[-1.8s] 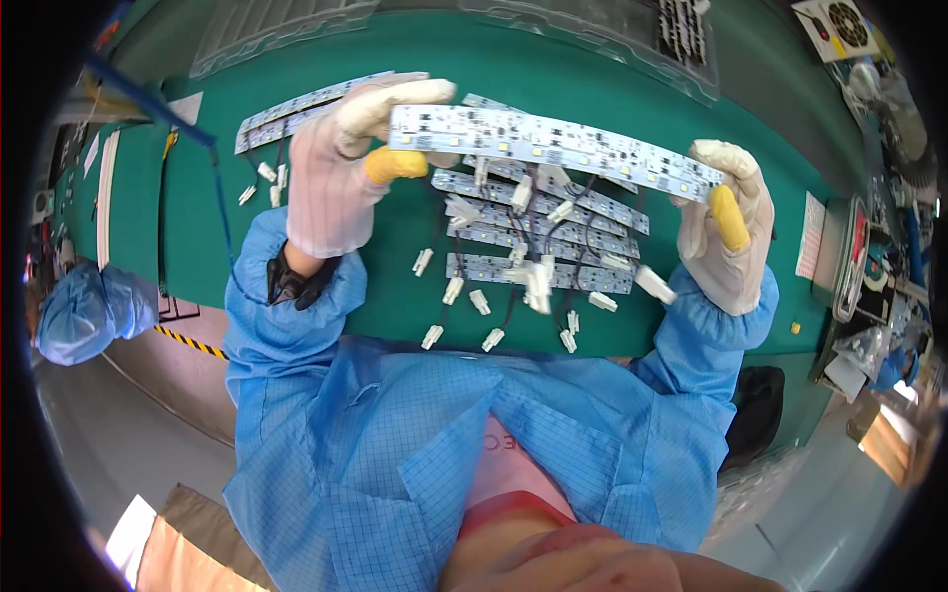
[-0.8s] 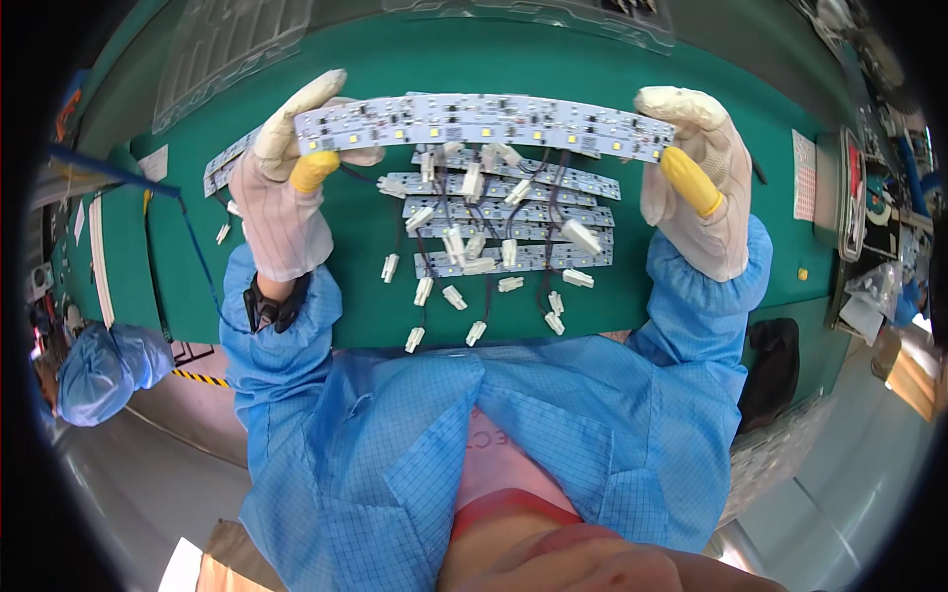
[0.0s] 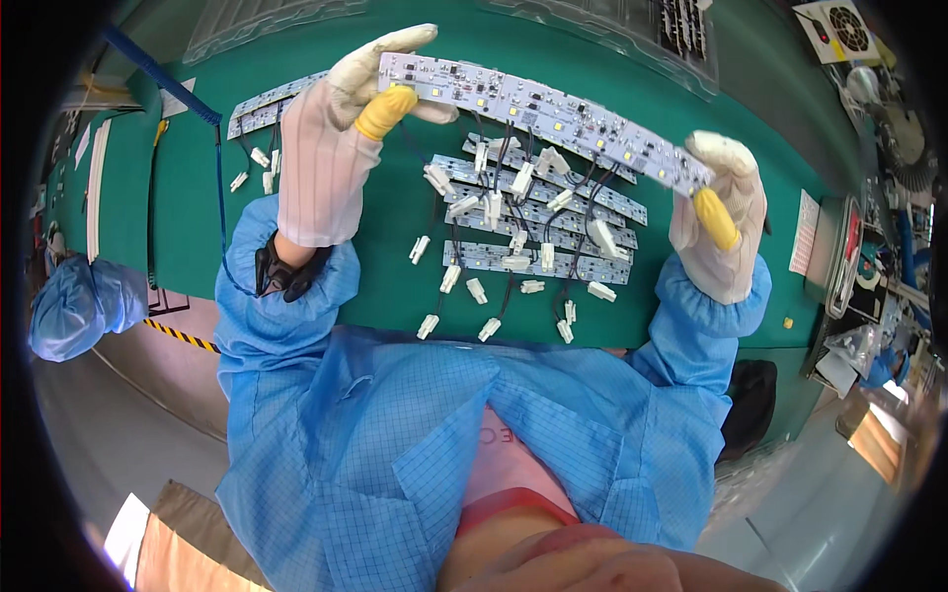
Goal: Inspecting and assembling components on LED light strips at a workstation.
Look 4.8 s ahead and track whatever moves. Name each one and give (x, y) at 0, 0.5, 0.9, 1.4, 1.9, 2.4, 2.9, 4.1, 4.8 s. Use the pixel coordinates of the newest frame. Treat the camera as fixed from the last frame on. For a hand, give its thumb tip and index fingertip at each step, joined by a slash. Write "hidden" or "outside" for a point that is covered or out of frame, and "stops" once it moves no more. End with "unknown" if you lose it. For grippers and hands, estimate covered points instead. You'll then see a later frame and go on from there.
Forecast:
white LED strip with wired connectors: (555, 114) (567, 116) (549, 112) (571, 123) (556, 117) (318, 56) (322, 64) stops
white LED strip with wired connectors: hidden (573, 136) (573, 136) (573, 136) (573, 136) (573, 136) (590, 126) (565, 127) (584, 133)
left hand: (425, 86)/(426, 38) (417, 117)/(439, 53) (416, 82)/(419, 35) (421, 96)/(427, 72) (395, 88)/(432, 62) (231, 78)/(246, 62) (437, 121)/(440, 14) (429, 155)/(452, 77) (396, 112)/(414, 45)
right hand: (710, 189)/(690, 134) (696, 177)/(699, 130) (694, 168)/(682, 124) (727, 178)/(687, 159) (700, 152)/(668, 154) (673, 159)/(668, 108) (683, 167)/(677, 131) (740, 195)/(709, 132) (717, 204)/(708, 146)

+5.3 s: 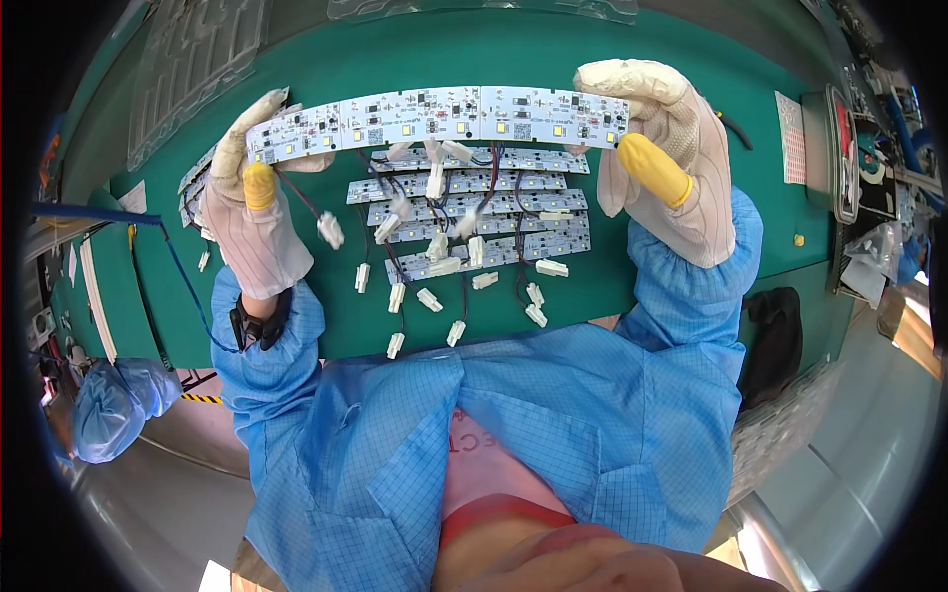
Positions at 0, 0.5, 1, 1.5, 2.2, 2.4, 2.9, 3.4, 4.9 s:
white LED strip with wired connectors: (436, 115) (428, 120) (459, 168) (473, 185) (474, 192) (477, 195) (476, 196) (477, 200) (468, 194)
black and yellow side cutters: (727, 124) (727, 124) (703, 119) (591, 128) (595, 117) (591, 128) (589, 129) (590, 129) (632, 93)
left hand: (255, 174)/(273, 99) (234, 194)/(267, 120) (403, 238)/(375, 180) (415, 273)/(400, 214) (423, 283)/(411, 221) (423, 282)/(415, 223) (426, 288)/(419, 230) (431, 287)/(417, 235) (410, 265)/(400, 204)
right hand: (619, 147)/(596, 76) (608, 143)/(576, 86) (701, 139)/(708, 96) (589, 135)/(595, 110) (603, 129)/(600, 102) (604, 137)/(599, 105) (593, 144)/(599, 109) (593, 144)/(598, 107) (644, 108)/(637, 83)

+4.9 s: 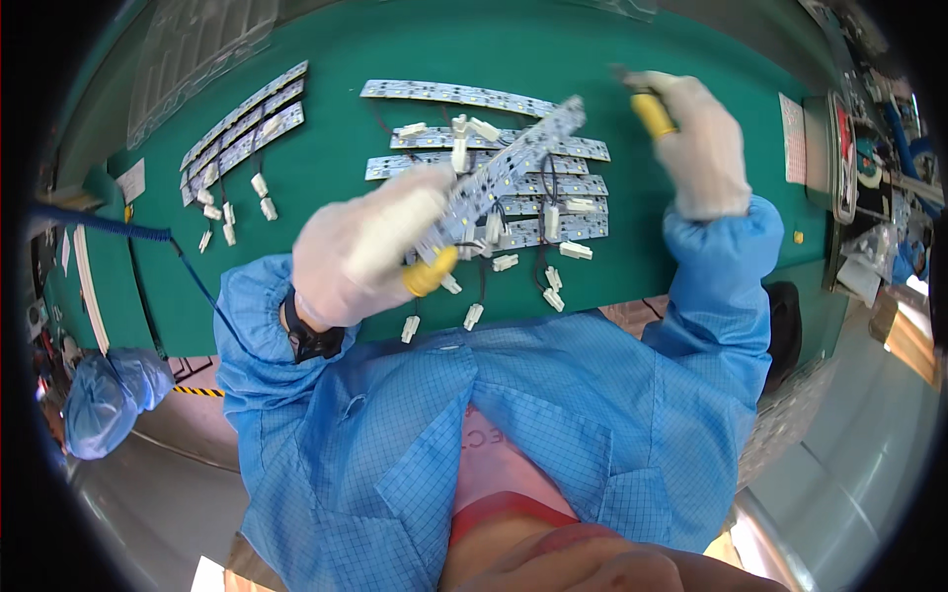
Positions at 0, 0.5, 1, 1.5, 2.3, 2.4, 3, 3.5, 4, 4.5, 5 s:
white LED strip with wired connectors: (501, 176) (464, 87) (472, 91) (488, 87) (447, 96) (456, 98) (464, 92) (434, 95) (424, 56) (425, 33) (442, 32)
black and yellow side cutters: (652, 92) hidden hidden hidden hidden hidden hidden (709, 122) stops
metal box lid with red label: (840, 157) (840, 157) (840, 157) (840, 157) (840, 157) (840, 157) (840, 157) (840, 157) (843, 151) (853, 153) (861, 166)
left hand: (435, 246)/(433, 181) (326, 154)/(347, 83) (335, 169)/(340, 80) (324, 112)/(322, 68) (295, 157)/(293, 82) (303, 168)/(307, 82) (310, 106)/(304, 62) (296, 137)/(287, 95) (285, 108)/(299, 64) (275, 74)/(303, 37) (286, 74)/(315, 29)
right hand: (662, 107)/(657, 83) (670, 73)/(613, 35) (692, 84)/(649, 42) (659, 128)/(633, 71) (697, 115)/(629, 57) (696, 130)/(631, 51) (667, 122)/(620, 63) (615, 93)/(587, 59) (843, 169)/(847, 172) (837, 182)/(842, 179) (845, 212)/(846, 208)

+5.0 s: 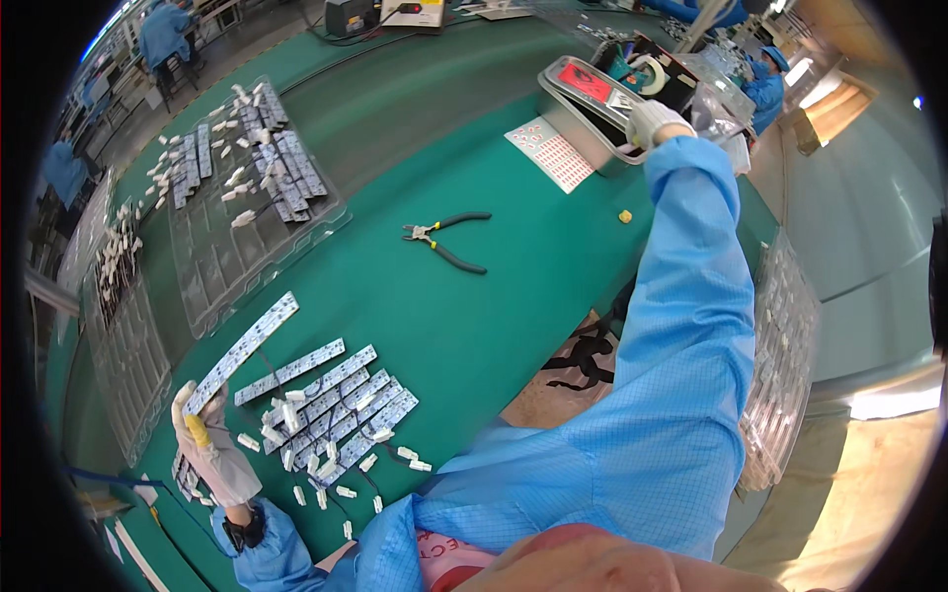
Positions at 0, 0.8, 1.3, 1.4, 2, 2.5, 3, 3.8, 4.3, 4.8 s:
white LED strip with wired connectors: (240, 351) (279, 399) (288, 411) (287, 411) (291, 408) (229, 393) (203, 385) (227, 360) (244, 389) (255, 391)
pink and black toothbrush: hidden (511, 163) (403, 332) (398, 336) (399, 328) (549, 80) (601, 107) hidden hidden hidden
metal box lid with red label: (597, 93) (492, 149) (492, 149) (492, 149) (492, 149) (554, 110) (582, 94) (581, 92) (381, 229) (381, 229)
left hand: (187, 420)/(187, 384) (232, 438)/(239, 414) (246, 445)/(243, 419) (246, 447)/(242, 420) (249, 449)/(241, 423) (207, 462)/(208, 435) (196, 456)/(194, 425) (190, 444)/(196, 403) (222, 446)/(215, 411) (228, 459)/(211, 419)
right hand: (639, 136)/(639, 131) (560, 176)/(532, 160) (431, 321)/(407, 316) (431, 322)/(408, 319) (428, 311)/(405, 309) (559, 97)/(554, 88) (604, 124)/(615, 113) (579, 95)/(586, 85) (291, 336)/(285, 297) (321, 322)/(310, 286)

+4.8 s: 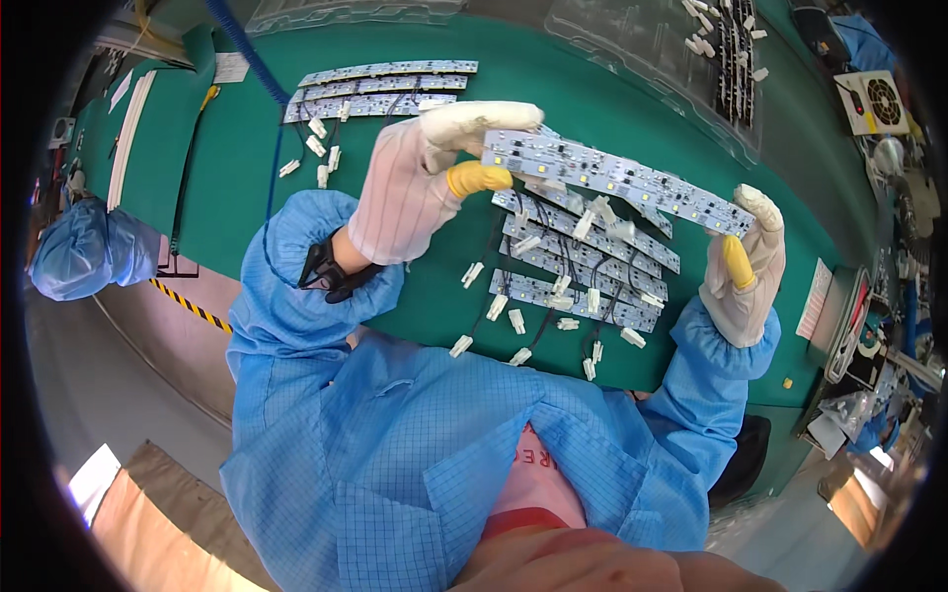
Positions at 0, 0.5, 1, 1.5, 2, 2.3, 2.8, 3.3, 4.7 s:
white LED strip with wired connectors: (624, 178) (625, 176) (613, 174) (609, 170) (610, 160) (611, 165) (602, 153) (623, 172) (387, 51)
white LED strip with wired connectors: (613, 181) (613, 181) (613, 181) (613, 181) (613, 181) (613, 181) (613, 181) (613, 181) (572, 186)
left hand: (513, 184)/(529, 115) (506, 147)/(507, 95) (494, 135)/(490, 86) (481, 151)/(484, 84) (496, 121)/(503, 80) (510, 163)/(518, 94) (477, 118)/(479, 60) (475, 125)/(493, 109) (551, 137)/(563, 95)
right hand: (738, 241)/(740, 195) (727, 252)/(738, 199) (712, 265)/(725, 209) (726, 252)/(734, 193) (713, 248)/(726, 196) (723, 241)/(731, 187) (715, 236)/(716, 183) (728, 221)/(707, 223) (669, 238)/(682, 196)

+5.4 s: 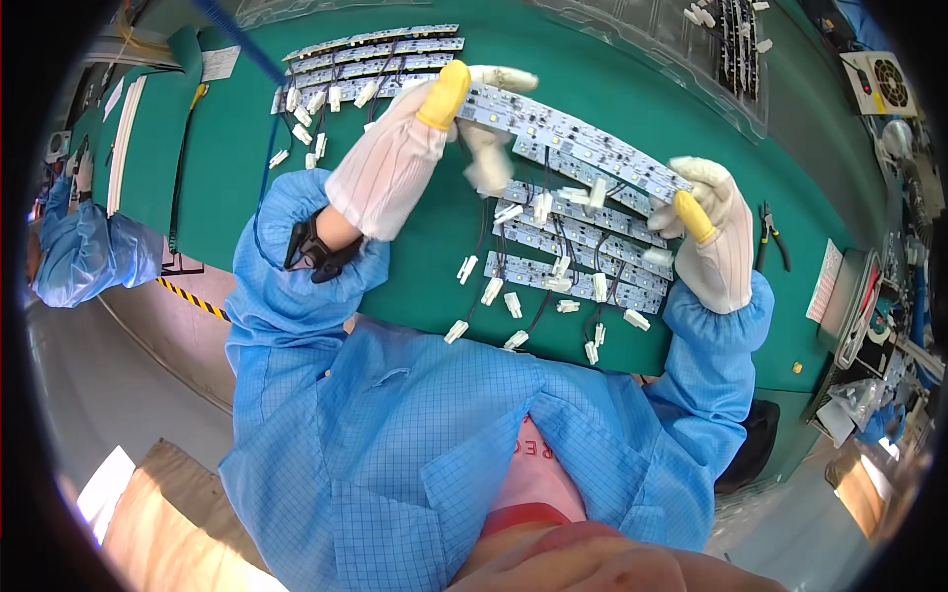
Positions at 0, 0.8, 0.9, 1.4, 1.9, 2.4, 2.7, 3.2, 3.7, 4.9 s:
white LED strip with wired connectors: (575, 138) (587, 143) (586, 136) (571, 130) (629, 149) (626, 151) (606, 155) (597, 150) (594, 144) (602, 137)
white LED strip with wired connectors: (595, 178) (616, 174) (621, 160) (602, 125) (607, 128) (611, 130) (613, 132) (613, 132) (613, 132) hidden
left hand: (453, 115)/(515, 92) (524, 135)/(516, 61) (533, 168)/(529, 57) (505, 128)/(516, 71) (518, 158)/(516, 84) (515, 168)/(520, 96) (495, 148)/(508, 80) (501, 108)/(497, 63) (489, 125)/(488, 59) (496, 85)/(494, 52)
right hand: (683, 191)/(677, 162) (677, 173)/(686, 149) (682, 176)/(695, 152) (661, 162)/(661, 135) (753, 192)/(737, 159) (763, 210)/(747, 167) (744, 215)/(743, 181) (740, 240)/(734, 190) (750, 225)/(739, 176) (749, 245)/(723, 178)

